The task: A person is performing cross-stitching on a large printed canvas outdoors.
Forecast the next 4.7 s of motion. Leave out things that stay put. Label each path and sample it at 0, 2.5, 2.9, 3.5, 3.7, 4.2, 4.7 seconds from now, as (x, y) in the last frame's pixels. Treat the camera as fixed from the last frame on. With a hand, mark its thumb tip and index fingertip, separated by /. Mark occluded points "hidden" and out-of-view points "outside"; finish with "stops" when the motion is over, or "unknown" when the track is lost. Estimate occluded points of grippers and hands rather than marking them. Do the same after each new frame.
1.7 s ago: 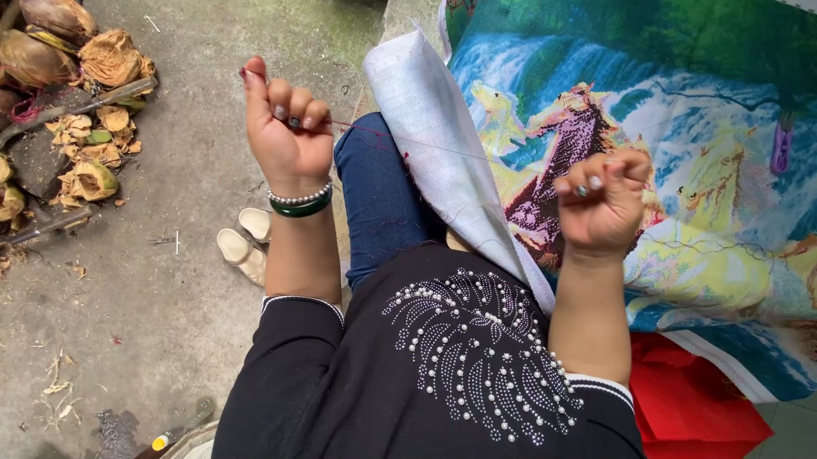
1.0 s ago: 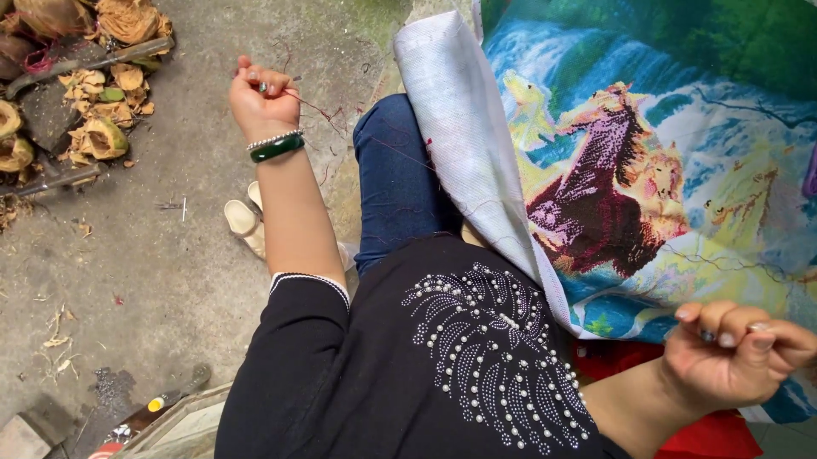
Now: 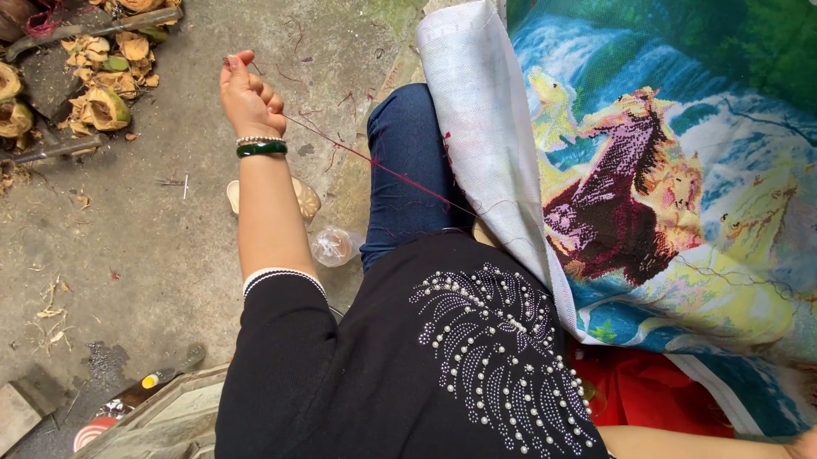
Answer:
dark red embroidery thread: (402, 176) (451, 188) (420, 152) (460, 211) (469, 284) (479, 316) (494, 331)
left hand: (225, 56)/(245, 55) (408, 173)/(408, 174) (377, 128)/(385, 90) (451, 207)/(462, 209) (440, 278)/(449, 287) (450, 300)/(452, 308) (458, 316)/(456, 313)

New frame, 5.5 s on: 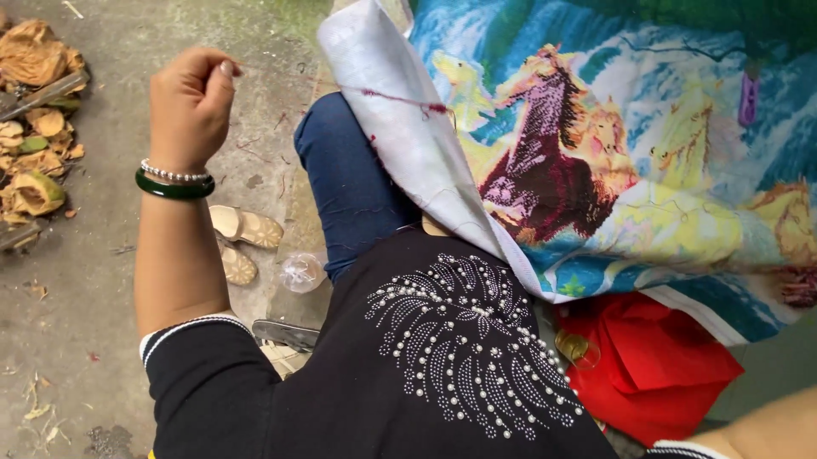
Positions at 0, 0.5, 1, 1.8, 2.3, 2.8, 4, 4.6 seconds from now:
dark red embroidery thread: (402, 101) (370, 108) (274, 129) (386, 144) (357, 175) (337, 189) (365, 166) (480, 199)

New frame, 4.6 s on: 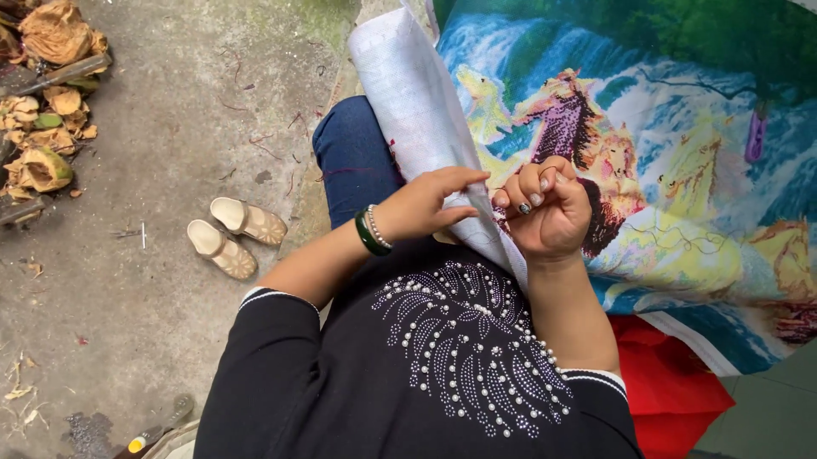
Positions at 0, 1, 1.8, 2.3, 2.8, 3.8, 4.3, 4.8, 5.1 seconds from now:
dark red embroidery thread: (492, 208) (473, 185) (477, 181) (474, 188) (464, 202) (458, 186) (463, 183) stops
left hand: (471, 206)/(486, 176) (468, 186)/(473, 182) (474, 185)/(479, 179) (468, 186)/(472, 186) (436, 163)/(444, 146) (449, 180)/(455, 177) (459, 181)/(463, 175) stops
right hand: (557, 175)/(552, 186) (534, 178)/(553, 166) (482, 192)/(480, 182) (484, 196)/(486, 195) (481, 211)/(482, 208) (488, 191)/(483, 184) (481, 172)/(480, 173) (492, 163)/(487, 164) (471, 184)/(471, 160)

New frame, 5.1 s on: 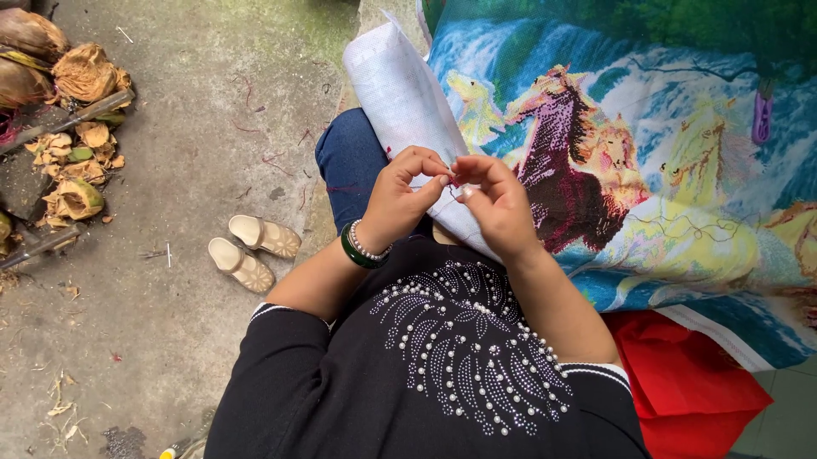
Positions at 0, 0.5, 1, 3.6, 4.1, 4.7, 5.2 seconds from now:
dark red embroidery thread: (453, 180) (461, 181) (448, 189) (440, 93) (405, 123) (372, 124) (402, 130)
left hand: (447, 182)/(451, 178) (449, 185)/(451, 182) (417, 144)/(421, 143) (214, 69)/(208, 83) (193, 104)/(188, 113) (226, 142)/(232, 136) (391, 136)/(390, 132)
right hand: (462, 186)/(460, 163) (474, 175)/(475, 176) (464, 205)/(464, 204) outside (810, 145)/(808, 149) (608, 150)/(622, 106) (454, 124)/(454, 132)

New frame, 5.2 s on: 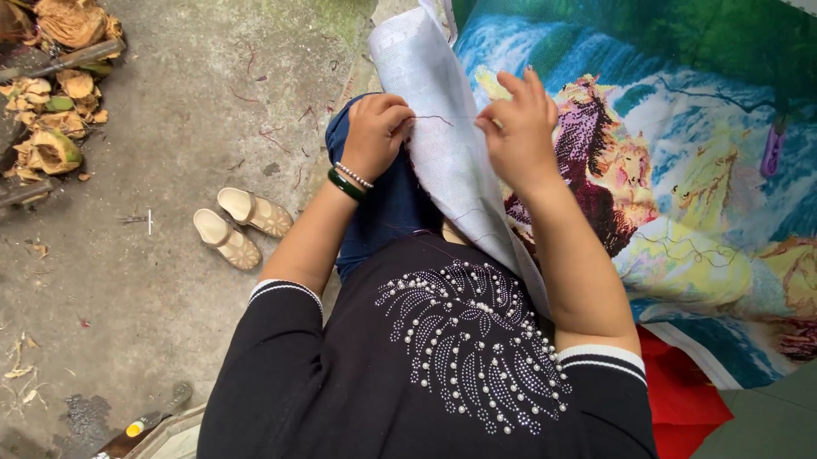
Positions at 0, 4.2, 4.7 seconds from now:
dark red embroidery thread: (424, 119) (488, 35) (482, 79)
right hand: (479, 118)/(478, 127) (605, 169)/(599, 174) (488, 99)/(469, 57)

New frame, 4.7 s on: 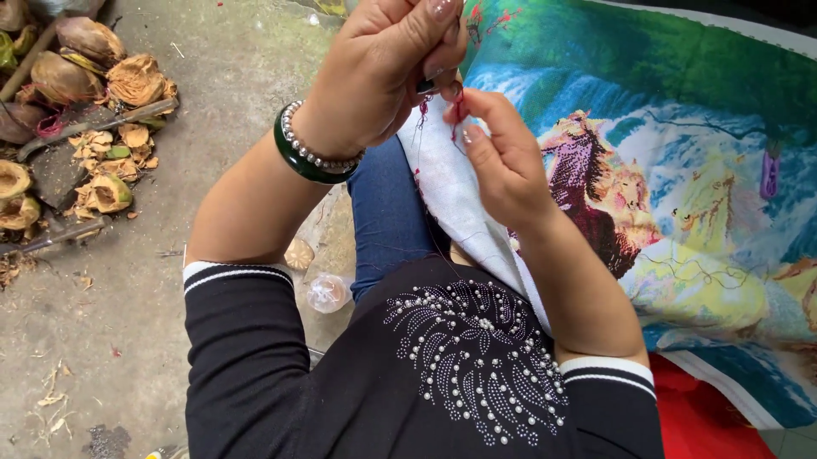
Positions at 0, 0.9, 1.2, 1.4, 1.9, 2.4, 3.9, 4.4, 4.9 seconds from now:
dark red embroidery thread: (456, 112) (438, 97) (444, 94) (419, 82) (407, 87) (362, 103) (466, 204) (448, 189) (428, 186)
left hand: (441, 3)/(448, 42) outside/(363, 9) unknown
right hand: (467, 131)/(450, 99) (486, 174)/(473, 186) (537, 178)/(527, 189) (571, 181)/(559, 192) (671, 162)/(659, 161) (632, 149)/(639, 150) (588, 188)/(583, 192) outside/(815, 233) unknown

